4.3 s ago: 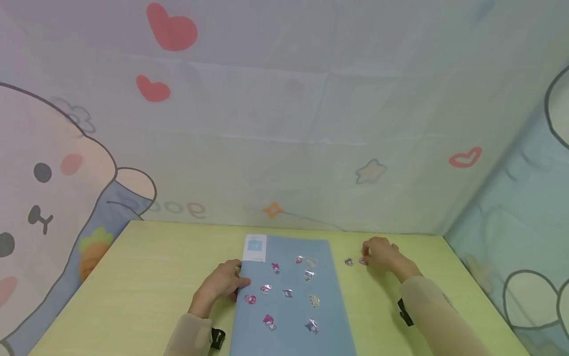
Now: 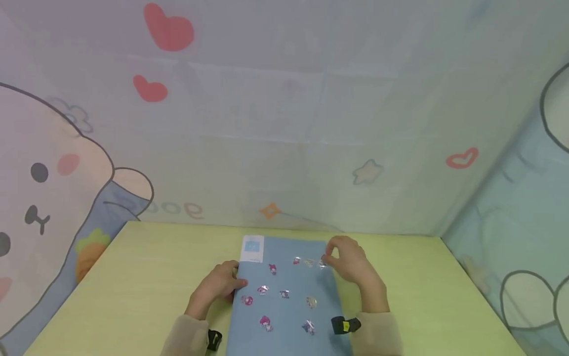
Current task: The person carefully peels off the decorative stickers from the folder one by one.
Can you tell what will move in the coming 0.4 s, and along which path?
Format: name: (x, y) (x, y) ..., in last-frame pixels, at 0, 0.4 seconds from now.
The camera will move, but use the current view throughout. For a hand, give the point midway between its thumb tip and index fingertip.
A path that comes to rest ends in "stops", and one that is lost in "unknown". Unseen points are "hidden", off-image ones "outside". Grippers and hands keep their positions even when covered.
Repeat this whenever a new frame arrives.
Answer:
purple and white cartoon sticker: (322, 262) (356, 265)
right hand: (330, 251) (359, 254)

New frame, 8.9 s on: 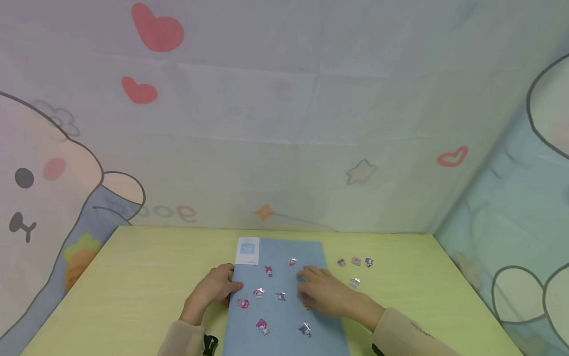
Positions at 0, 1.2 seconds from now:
yellow cartoon sticker: (307, 302) (341, 282)
right hand: (310, 290) (347, 274)

